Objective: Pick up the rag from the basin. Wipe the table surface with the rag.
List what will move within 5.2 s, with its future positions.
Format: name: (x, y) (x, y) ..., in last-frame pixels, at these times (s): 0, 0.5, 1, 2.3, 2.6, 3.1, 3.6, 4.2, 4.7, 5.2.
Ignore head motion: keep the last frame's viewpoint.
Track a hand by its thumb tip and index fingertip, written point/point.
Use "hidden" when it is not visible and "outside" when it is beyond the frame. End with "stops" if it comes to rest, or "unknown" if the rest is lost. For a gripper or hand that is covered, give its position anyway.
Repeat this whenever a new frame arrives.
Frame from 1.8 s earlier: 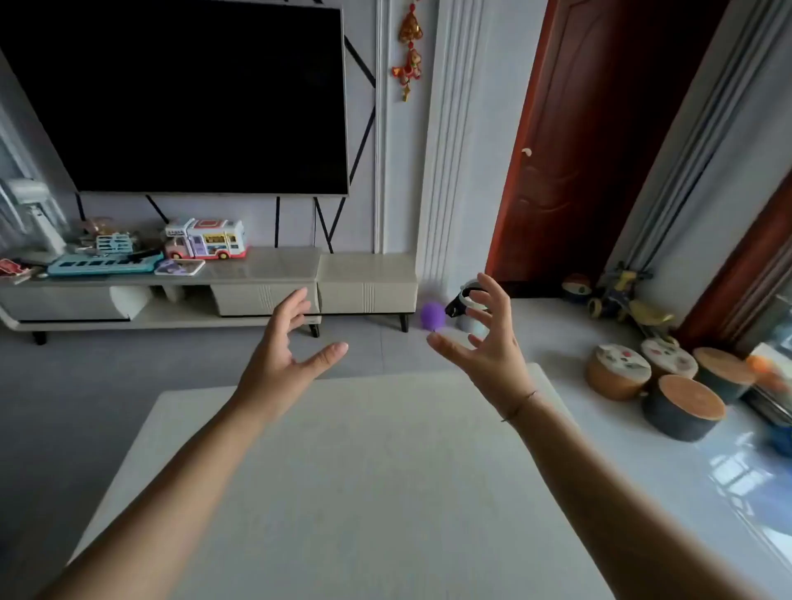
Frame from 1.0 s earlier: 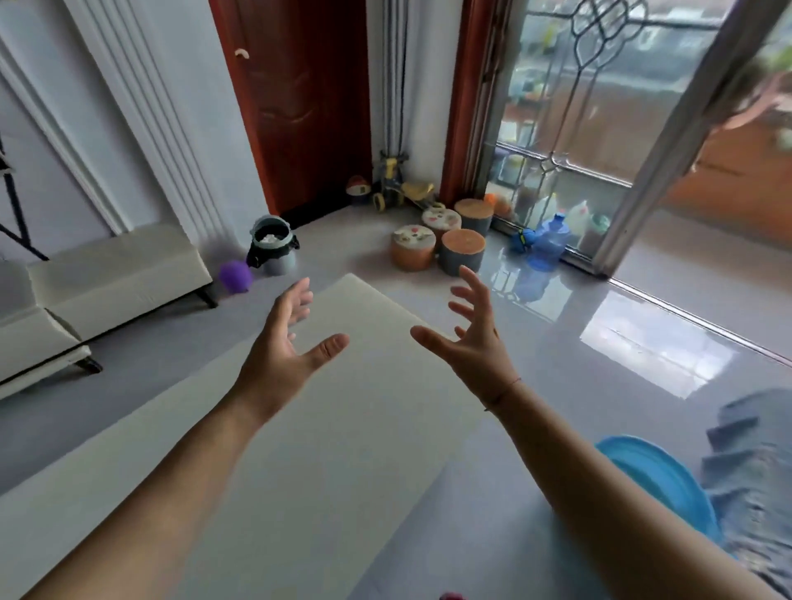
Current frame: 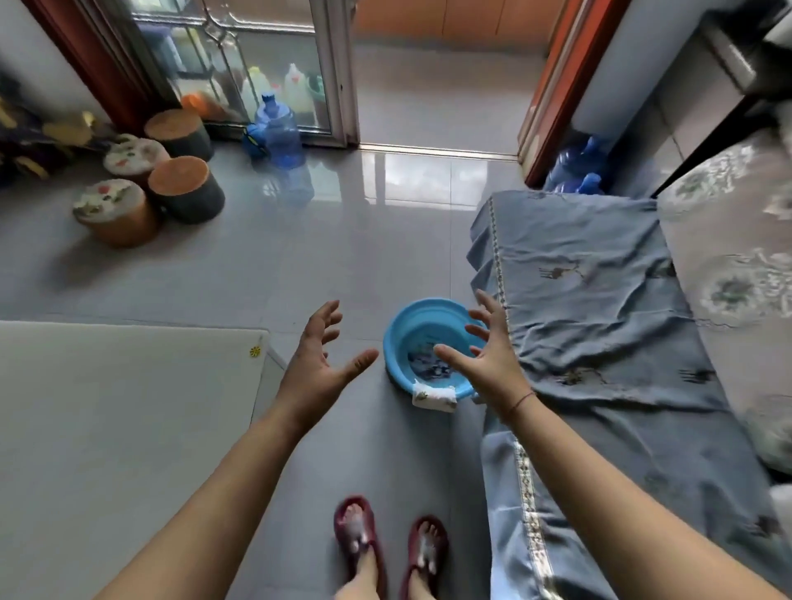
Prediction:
white patterned rag: (434, 397) (434, 397) (434, 397) (437, 377) (431, 344) (368, 259) (172, 334) outside hidden hidden
left hand: (376, 352)/(339, 297) (425, 325)/(406, 288) (428, 358)/(412, 336) (420, 365)/(420, 375) (410, 334)/(414, 340) (334, 256)/(336, 246) (112, 371)/(109, 350) outside unknown
right hand: (435, 349)/(472, 293) (460, 337)/(496, 306) (450, 368)/(474, 358) (450, 373)/(452, 374) (445, 342)/(448, 337) (388, 260)/(390, 244) (213, 322)/(191, 298) outside unknown

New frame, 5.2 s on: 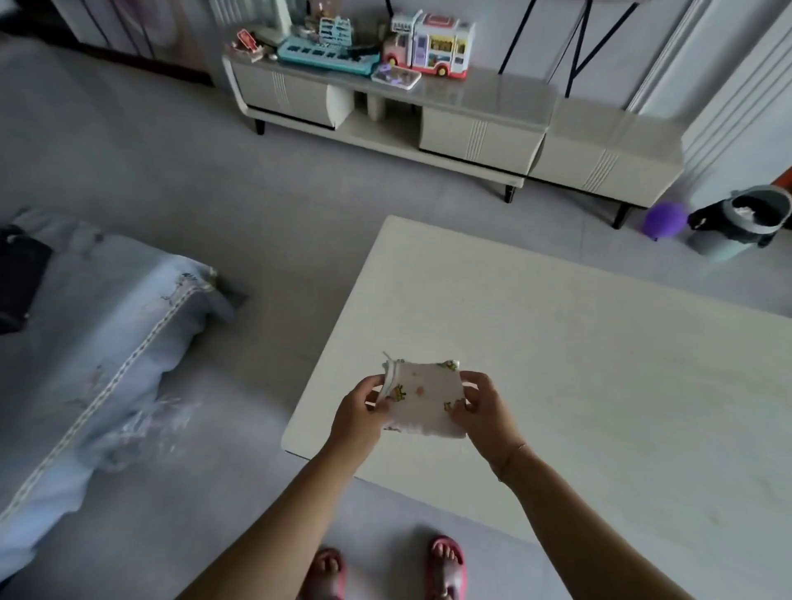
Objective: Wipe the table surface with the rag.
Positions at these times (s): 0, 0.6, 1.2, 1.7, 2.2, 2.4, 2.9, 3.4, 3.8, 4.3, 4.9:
white patterned rag: (422, 397) (353, 414) (342, 433) (347, 428) (350, 388) (389, 374) (397, 357) (398, 341) (413, 325) (409, 315) (376, 296)
left hand: (389, 399)/(399, 380) (335, 404)/(342, 392) (305, 420)/(305, 401) (317, 389)/(309, 371) (318, 395)/(313, 383) (318, 397)/(313, 383) (318, 399)/(314, 383) (334, 373)/(328, 353) (358, 332)/(348, 313) stops
right hand: (458, 408)/(453, 382) (378, 430)/(378, 406) (345, 433)/(366, 412) (323, 426)/(341, 402) (331, 387)/(345, 365) (374, 361)/(396, 347) (384, 345)/(403, 331) (384, 330)/(401, 316) (400, 315)/(415, 301) (393, 304)/(413, 293) (359, 294)/(373, 278)

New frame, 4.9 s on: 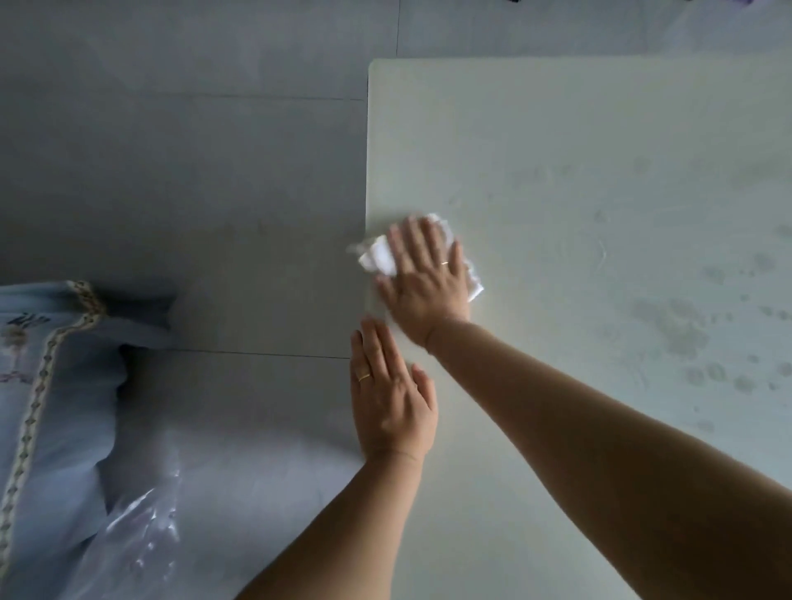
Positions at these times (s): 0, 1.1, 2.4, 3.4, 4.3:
white patterned rag: (421, 264) (426, 203) (487, 98) (520, 119) (498, 243)
left hand: (408, 367)/(375, 330) (440, 271)/(398, 233) (444, 229)/(402, 195) (444, 228)/(402, 196) (491, 323)/(448, 283)
right hand: (384, 270)/(398, 224) (389, 210)/(390, 173) (464, 87)/(477, 59) (502, 126)/(497, 89) (469, 264)/(472, 219)

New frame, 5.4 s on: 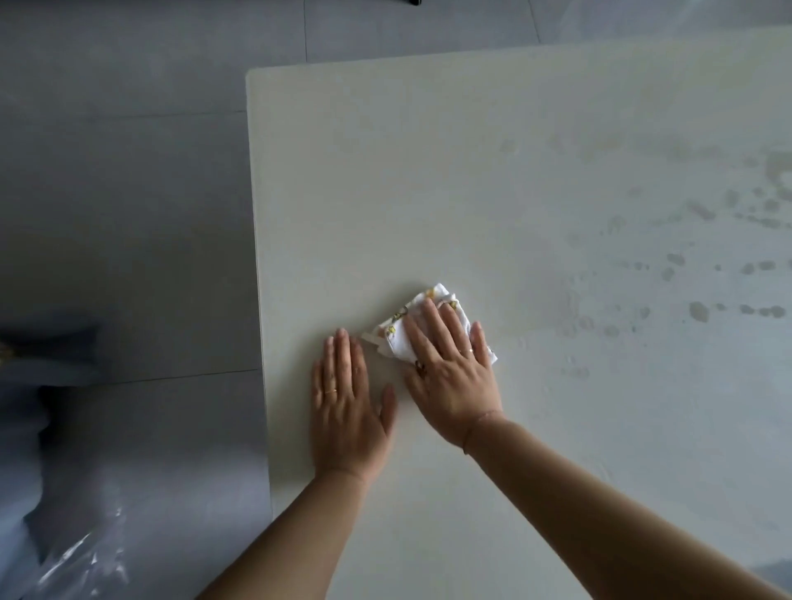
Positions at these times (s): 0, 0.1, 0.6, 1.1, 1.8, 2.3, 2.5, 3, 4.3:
white patterned rag: (431, 335) (429, 334) (456, 354) (497, 400) (468, 504) (468, 572) (642, 530) (666, 513) (593, 380)
left hand: (385, 380)/(349, 342) (385, 381)/(349, 341) (379, 386)/(349, 343) (376, 392)/(348, 339) (397, 487)/(374, 433) (401, 489)/(375, 433) (413, 489)/(375, 428) (487, 466)/(451, 414) (484, 466)/(449, 414)
right hand: (405, 362)/(411, 313) (390, 348)/(406, 302) (420, 365)/(440, 321) (459, 400)/(483, 358) (439, 539)/(438, 479) outside/(440, 547) (607, 538)/(615, 481) (637, 525)/(642, 466) (560, 371)/(581, 336)

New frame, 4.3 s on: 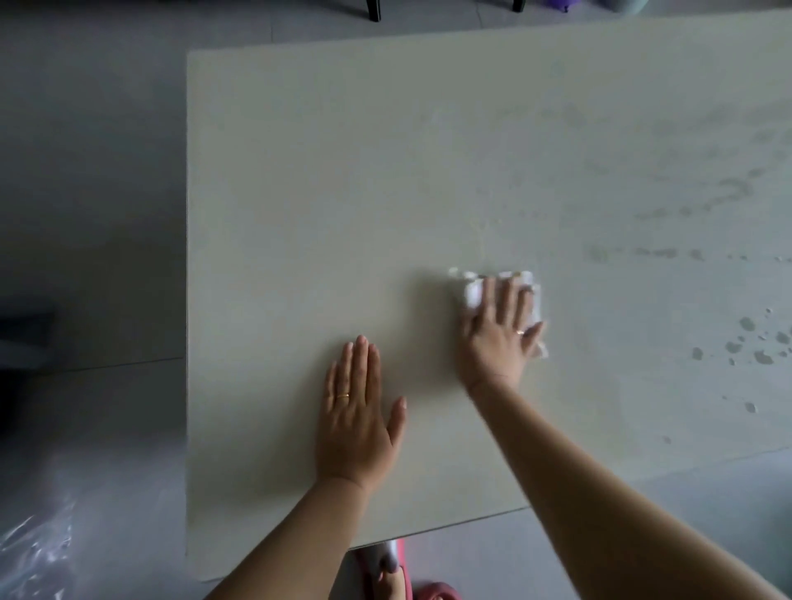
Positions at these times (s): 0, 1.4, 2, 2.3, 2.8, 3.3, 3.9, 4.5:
white patterned rag: (501, 314) (548, 236) (562, 205) (437, 209) (430, 176) (409, 150) (427, 119) (419, 101)
left hand: (396, 393)/(366, 348) (418, 289)/(386, 253) (417, 284)/(388, 252) (407, 228)/(377, 199) (409, 208)/(376, 191) (407, 216)/(374, 192) (405, 156)/(375, 127) (405, 152)/(372, 130)
right hand: (471, 307)/(490, 276) (525, 236)/(533, 205) (545, 203)/(556, 175) (422, 231)/(410, 197) (410, 201)/(400, 164) (392, 169)/(387, 136) (407, 132)/(399, 108) (409, 111)/(402, 85)

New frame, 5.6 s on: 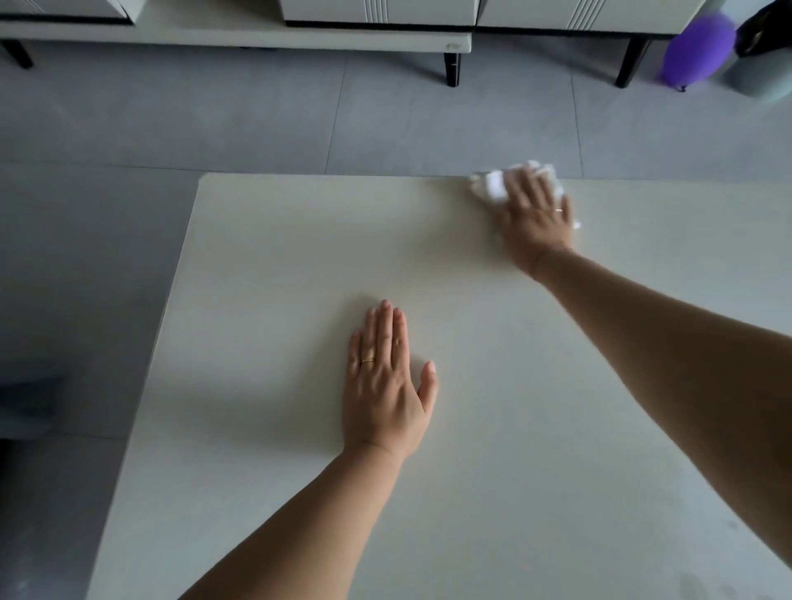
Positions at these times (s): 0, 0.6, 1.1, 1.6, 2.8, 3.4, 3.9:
white patterned rag: (525, 199) (633, 221) (504, 279) (643, 288) (716, 217) (696, 255) (711, 300)
left hand: (424, 363)/(392, 314) (422, 362)/(391, 316) (423, 363)/(390, 316) (425, 364)/(390, 318) (558, 369)/(516, 320) stops
right hand: (501, 205)/(506, 171) (606, 225)/(615, 192) (492, 303)/(481, 265) (600, 296)/(624, 260) (696, 214)/(700, 185) (678, 270)/(675, 227) (696, 320)/(702, 269)

